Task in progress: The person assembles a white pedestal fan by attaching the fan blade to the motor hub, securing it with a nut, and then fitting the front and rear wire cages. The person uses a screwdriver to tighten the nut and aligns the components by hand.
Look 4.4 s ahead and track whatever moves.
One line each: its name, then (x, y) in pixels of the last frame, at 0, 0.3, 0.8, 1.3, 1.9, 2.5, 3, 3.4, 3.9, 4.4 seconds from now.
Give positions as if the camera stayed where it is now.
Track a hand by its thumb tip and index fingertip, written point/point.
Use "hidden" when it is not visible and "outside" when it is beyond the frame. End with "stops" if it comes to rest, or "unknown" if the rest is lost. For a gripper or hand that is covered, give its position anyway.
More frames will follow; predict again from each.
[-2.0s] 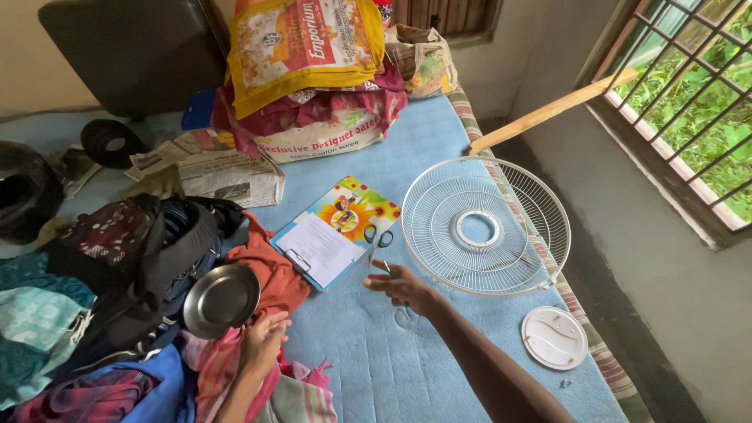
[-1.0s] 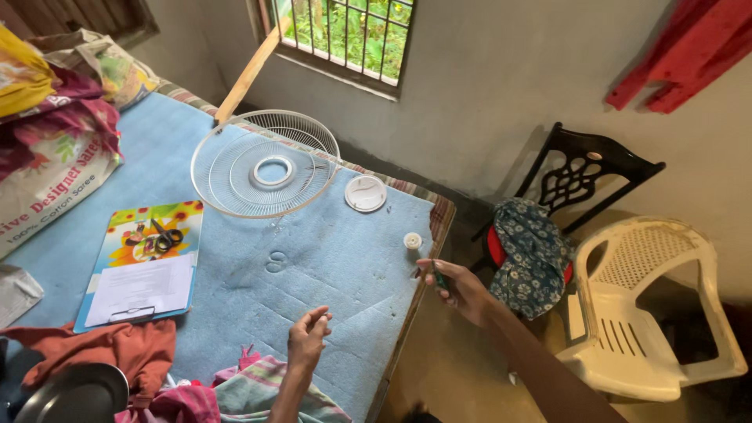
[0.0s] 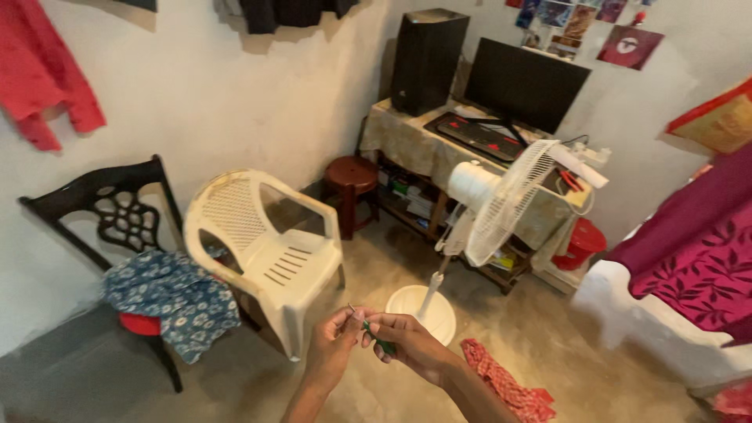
green-handled screwdriver: (375, 334) (507, 303) (586, 268) (568, 228) (499, 209) (502, 210) (504, 210) hidden hidden hidden
translucent three-wing fan blade: (515, 202) (515, 202) (515, 202) (515, 202) (489, 201) (502, 194) (490, 201) (502, 194) (496, 197) (500, 204)
white pedestal fan with rear cage: (490, 202) (490, 202) (490, 202) (488, 195) (487, 185) (487, 182) (489, 180) (489, 179) (487, 182) (486, 185)
left hand: (360, 314)/(375, 318) (498, 293)/(498, 294) (499, 208)/(490, 202) (518, 169)/(496, 156) (520, 158)/(501, 153) (516, 154)/(497, 151) (518, 154)/(497, 152) (515, 157)/(495, 155) (509, 175)/(494, 162) (515, 179)/(497, 169)
right hand: (373, 323)/(363, 331) (520, 305)/(508, 317) (597, 268)/(571, 261) (564, 212)/(566, 230) (492, 197)/(481, 212) (502, 222)/(499, 210) (496, 199)/(495, 206) (491, 206)/(499, 191) (492, 209)/(495, 202) (497, 213)/(497, 196)

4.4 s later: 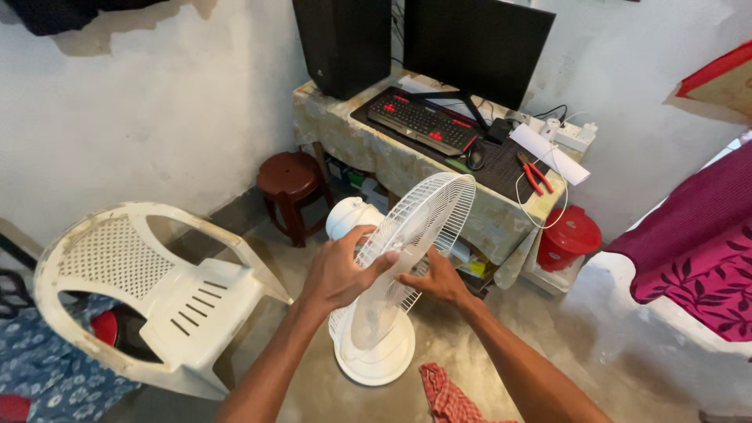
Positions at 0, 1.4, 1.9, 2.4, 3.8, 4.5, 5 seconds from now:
translucent three-wing fan blade: (399, 268) (450, 296) (595, 369) (669, 412) (484, 321) (438, 267) (446, 278)
white pedestal fan with rear cage: (374, 244) (397, 265) (386, 255) (389, 256) (372, 254) (395, 254) (402, 254)
left hand: (390, 258)/(372, 232) (412, 231)/(401, 242) (402, 220)/(396, 230) (409, 230)/(401, 233) (330, 239)/(339, 222) (376, 212)/(369, 198) (382, 208)/(376, 199)
right hand: (400, 277)/(410, 243) (418, 298)/(427, 269) (617, 350)/(591, 335) (656, 414)/(688, 393) (491, 315)/(488, 295) (426, 284)/(433, 248) (429, 299)/(442, 253)

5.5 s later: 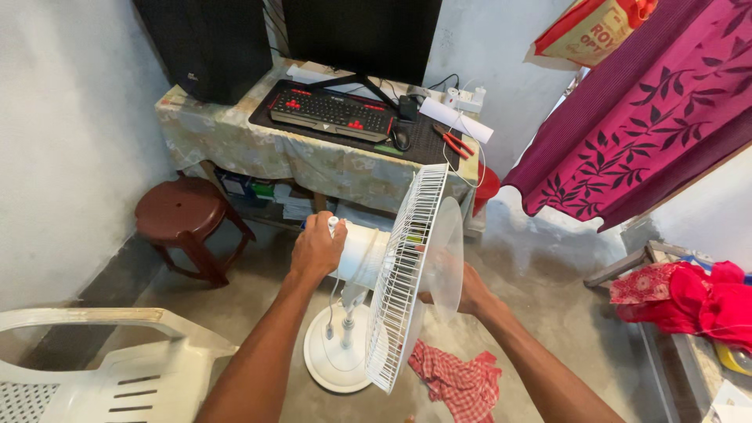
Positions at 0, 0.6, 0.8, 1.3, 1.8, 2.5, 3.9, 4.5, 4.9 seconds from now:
green-handled screwdriver: hidden hidden hidden hidden hidden hidden outside (643, 413) outside
translucent three-wing fan blade: (434, 268) (429, 264) (429, 265) (464, 283) (556, 304) (615, 370) (589, 401) (601, 406) (589, 395)
white pedestal fan with rear cage: (382, 264) (378, 263) (376, 262) (370, 267) (500, 355) stops
left hand: (342, 224)/(329, 217) (342, 224)/(330, 219) (341, 224)/(329, 219) (340, 223)/(329, 219) (336, 215)/(313, 197) outside/(594, 335) outside/(568, 363) outside/(571, 377) outside/(545, 374)
right hand: (419, 300)/(418, 249) (412, 292)/(412, 248) (415, 292)/(412, 248) (448, 305)/(454, 256) (524, 316)/(589, 283) (586, 372)/(681, 327) outside outside outside

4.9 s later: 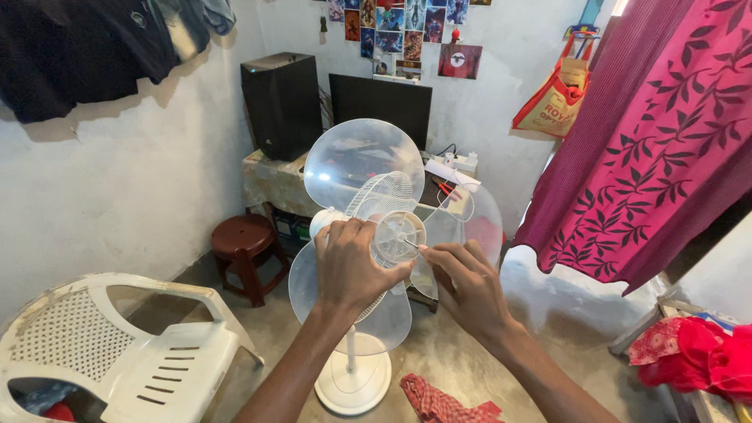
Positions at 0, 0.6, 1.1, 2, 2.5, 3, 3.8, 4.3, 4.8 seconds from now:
green-handled screwdriver: (418, 248) (440, 249) (436, 253) (443, 240) (447, 241) (431, 244) (459, 256) (443, 277) (422, 288)
translucent three-wing fan blade: (398, 237) (397, 246) (398, 255) (397, 247) (383, 238) (387, 249) (390, 260) (393, 271) (374, 279)
left hand: (408, 266)/(377, 225) (408, 276)/(378, 233) (405, 278)/(378, 233) (410, 265)/(377, 223) (394, 263)/(360, 222) (396, 270)/(367, 210) (395, 284)/(370, 228) (390, 295)/(373, 236) (372, 310)/(353, 249)
right hand: (440, 269)/(428, 247) (428, 253)/(431, 239) (423, 255)/(429, 244) (426, 239)/(434, 232) (434, 240)/(438, 221) (418, 247)/(423, 236) (444, 257)/(448, 245) (432, 281)/(431, 267) (417, 298)/(412, 283)

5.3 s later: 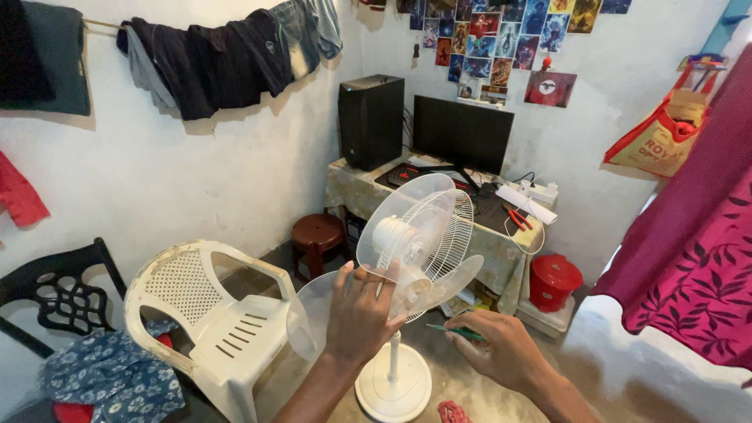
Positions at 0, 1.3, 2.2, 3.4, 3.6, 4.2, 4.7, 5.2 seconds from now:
green-handled screwdriver: (461, 333) (415, 156) (395, 157) (397, 170) (397, 171) (417, 177) hidden hidden
translucent three-wing fan blade: (410, 294) (375, 147) (361, 173) (380, 171) (381, 172) (381, 170) (379, 176) (379, 177)
left hand: (405, 318)/(393, 259) (388, 162)/(361, 137) (373, 183)/(352, 172) (390, 180)/(371, 170) (393, 181)/(372, 172) (395, 178)/(372, 170) (394, 184)/(369, 176) (394, 185)/(368, 176)
right hand: (453, 337)/(450, 322) (411, 160)/(405, 155) (393, 158)/(388, 160) (399, 173)/(393, 169) (399, 173)/(394, 171) (410, 176)/(417, 183) (467, 209)/(466, 214) (474, 229)/(482, 224)

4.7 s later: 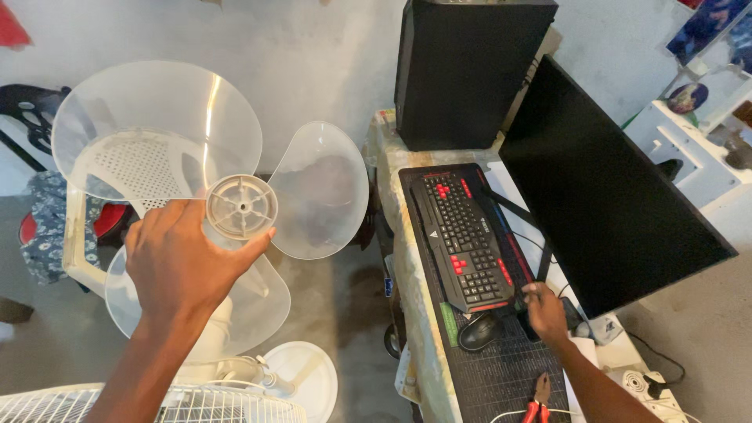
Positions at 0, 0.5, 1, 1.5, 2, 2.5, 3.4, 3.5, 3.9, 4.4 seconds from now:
green-handled screwdriver: hidden hidden hidden hidden hidden (433, 162) outside outside outside outside
translucent three-wing fan blade: (241, 208) (234, 210) (233, 215) (231, 220) (229, 224) (121, 199) hidden hidden outside outside
left hand: (268, 237)/(209, 200) (261, 242)/(201, 202) (258, 246)/(199, 210) (256, 251)/(197, 221) (253, 253)/(195, 224) (158, 230)/(54, 171) unknown
right hand: (532, 286)/(526, 289) (527, 316)/(550, 316) (533, 318)/(551, 326) (534, 313)/(555, 320) (529, 291)/(542, 301) (429, 165)/(416, 160) unknown

